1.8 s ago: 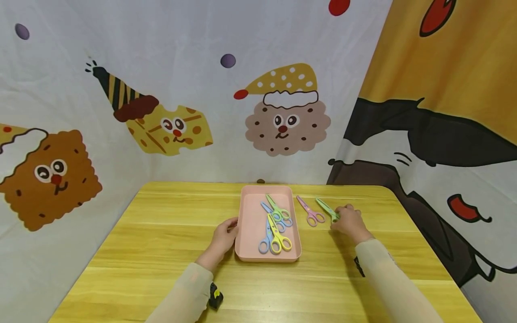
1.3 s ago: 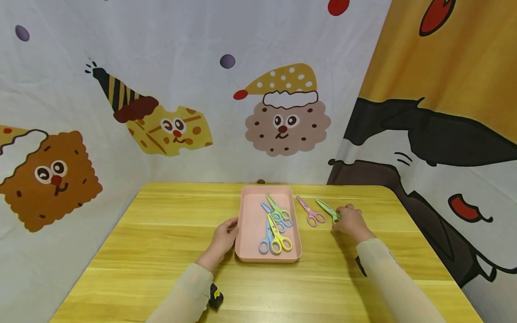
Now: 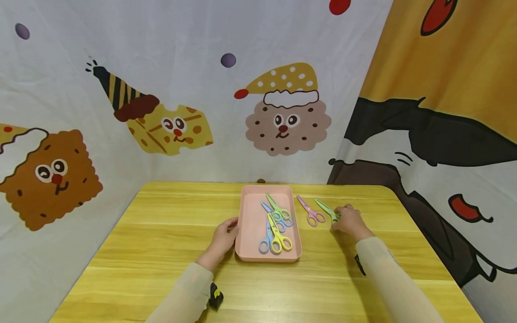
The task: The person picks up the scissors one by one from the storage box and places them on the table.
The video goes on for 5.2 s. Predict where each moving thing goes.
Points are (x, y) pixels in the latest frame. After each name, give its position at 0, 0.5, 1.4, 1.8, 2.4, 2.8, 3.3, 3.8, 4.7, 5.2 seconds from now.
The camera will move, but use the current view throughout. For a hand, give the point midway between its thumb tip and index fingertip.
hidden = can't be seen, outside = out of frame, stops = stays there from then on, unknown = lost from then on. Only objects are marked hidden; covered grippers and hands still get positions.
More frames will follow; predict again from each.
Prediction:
right hand: (335, 220) (336, 221) (336, 220) (334, 217) (326, 208) (320, 209) (306, 213) (293, 218) (277, 229) (273, 233)

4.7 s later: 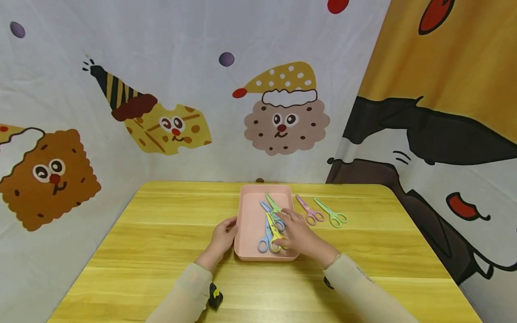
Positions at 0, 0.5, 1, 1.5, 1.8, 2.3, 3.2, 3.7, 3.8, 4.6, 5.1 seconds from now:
yellow scissors: (275, 232) (275, 231) (274, 231) (273, 231) (272, 231) (271, 232) (270, 227) (271, 224) (271, 224) (280, 215) (287, 213)
right hand: (276, 228) (272, 233) (274, 241) (277, 243) (277, 241) (277, 241) (276, 237) (276, 234) (277, 232) (287, 225) (293, 221)

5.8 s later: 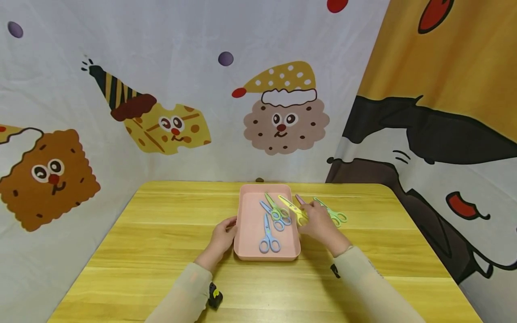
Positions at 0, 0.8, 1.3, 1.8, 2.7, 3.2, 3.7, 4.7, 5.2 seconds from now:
yellow scissors: (296, 210) (302, 207) (307, 206) (311, 205) (318, 204) (323, 204) (328, 204) (339, 202) (343, 203)
right hand: (300, 219) (309, 216) (313, 213) (316, 213) (324, 213) (328, 213) (333, 212) (344, 212) (349, 213)

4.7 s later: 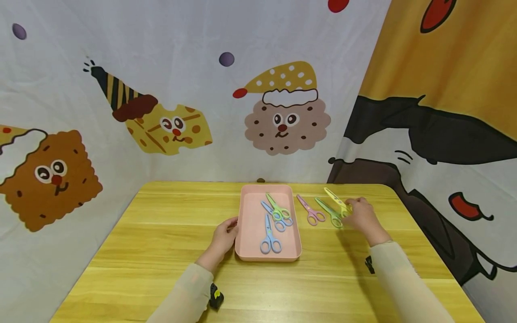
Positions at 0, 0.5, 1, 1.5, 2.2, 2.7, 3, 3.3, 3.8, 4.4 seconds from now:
yellow scissors: (340, 203) (345, 204) (350, 206) (355, 207) (361, 212) stops
right hand: (345, 212) (351, 213) (358, 215) (364, 216) (369, 219) stops

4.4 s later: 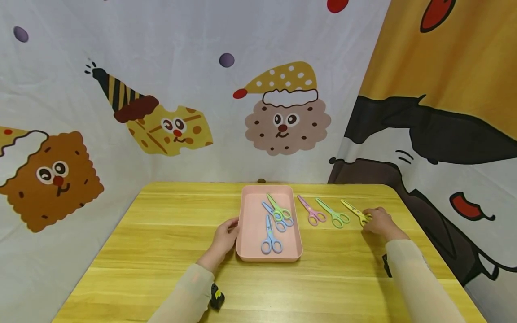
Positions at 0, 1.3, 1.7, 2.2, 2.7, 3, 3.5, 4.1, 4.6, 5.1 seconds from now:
right hand: (367, 222) (366, 221) (366, 216) (358, 212) (347, 209) (342, 207) (332, 206) (322, 206) (309, 206) (298, 207)

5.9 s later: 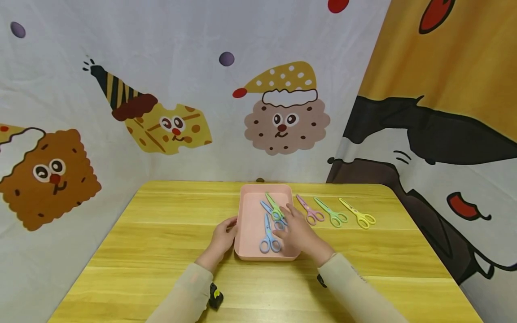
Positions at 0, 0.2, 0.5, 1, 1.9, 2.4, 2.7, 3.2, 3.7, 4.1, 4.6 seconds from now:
right hand: (278, 219) (276, 221) (272, 225) (269, 240) stops

